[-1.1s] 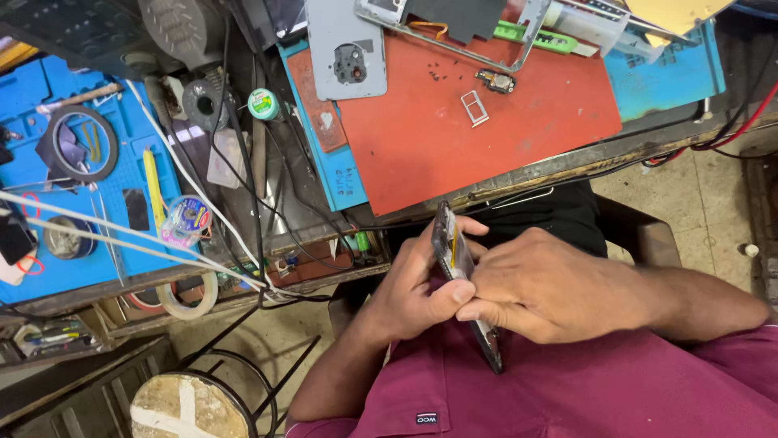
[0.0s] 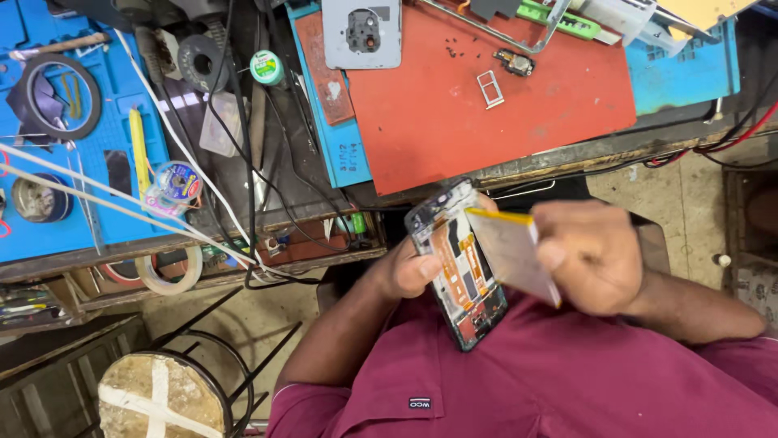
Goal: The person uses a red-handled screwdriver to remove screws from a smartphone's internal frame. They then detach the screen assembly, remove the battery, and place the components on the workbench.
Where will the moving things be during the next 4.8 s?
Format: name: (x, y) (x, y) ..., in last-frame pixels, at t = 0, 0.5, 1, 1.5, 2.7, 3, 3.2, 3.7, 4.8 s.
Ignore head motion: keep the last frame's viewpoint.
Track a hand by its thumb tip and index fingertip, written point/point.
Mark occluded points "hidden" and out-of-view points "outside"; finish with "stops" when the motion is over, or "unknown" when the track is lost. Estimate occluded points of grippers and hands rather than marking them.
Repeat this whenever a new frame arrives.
opened smartphone: (457, 264) (434, 279) (430, 190) (426, 146) (443, 147) (434, 158) (430, 143) (383, 105) (397, 109)
white phone battery with yellow edges: (513, 253) (519, 285) (487, 156) outside stops
left hand: (440, 266)/(490, 216) (401, 280)/(449, 233) (413, 245)/(369, 144) (413, 217)/(356, 145) (393, 168)/(450, 116) (377, 189)/(456, 120) (382, 174)/(462, 100) (329, 117)/(403, 64) (339, 131)/(415, 58)
right hand: (538, 252)/(559, 265) (524, 280)/(514, 267) unknown

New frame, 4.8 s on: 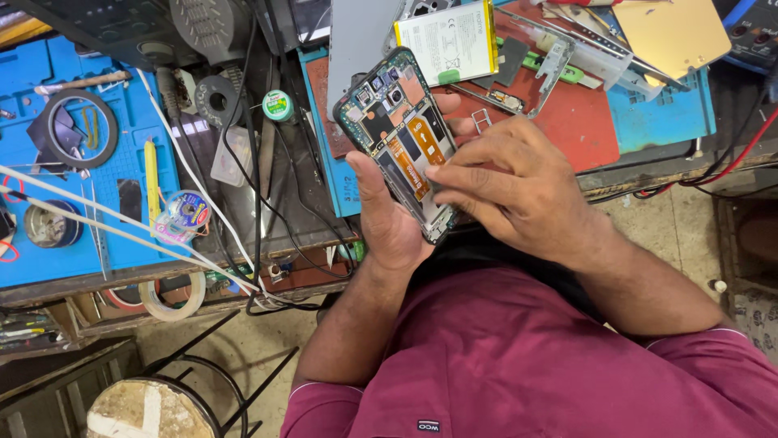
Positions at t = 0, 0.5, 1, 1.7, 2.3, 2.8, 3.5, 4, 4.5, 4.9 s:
opened smartphone: (399, 144) (426, 159) (426, 151) (416, 157) (414, 175) (406, 169) (393, 208) (395, 171) (438, 178) (453, 186)
clear plastic film: (434, 195) (468, 212) (542, 230) hidden hidden hidden (447, 195) hidden hidden hidden
left hand: (344, 164)/(416, 97) (369, 181)/(459, 127) (358, 160)/(439, 109) (376, 213)/(441, 124) (390, 245)/(439, 144) (421, 217)/(435, 130) (431, 209)/(405, 133) (317, 177)/(393, 121) (378, 154)/(452, 118) (407, 179)/(478, 154)
right hand: (442, 204)/(436, 173) (474, 223)/(477, 220) (557, 208)/(565, 206) (432, 214)/(435, 195) (426, 213)/(438, 205) (429, 193)/(442, 186) (486, 146)/(485, 152) outside unknown

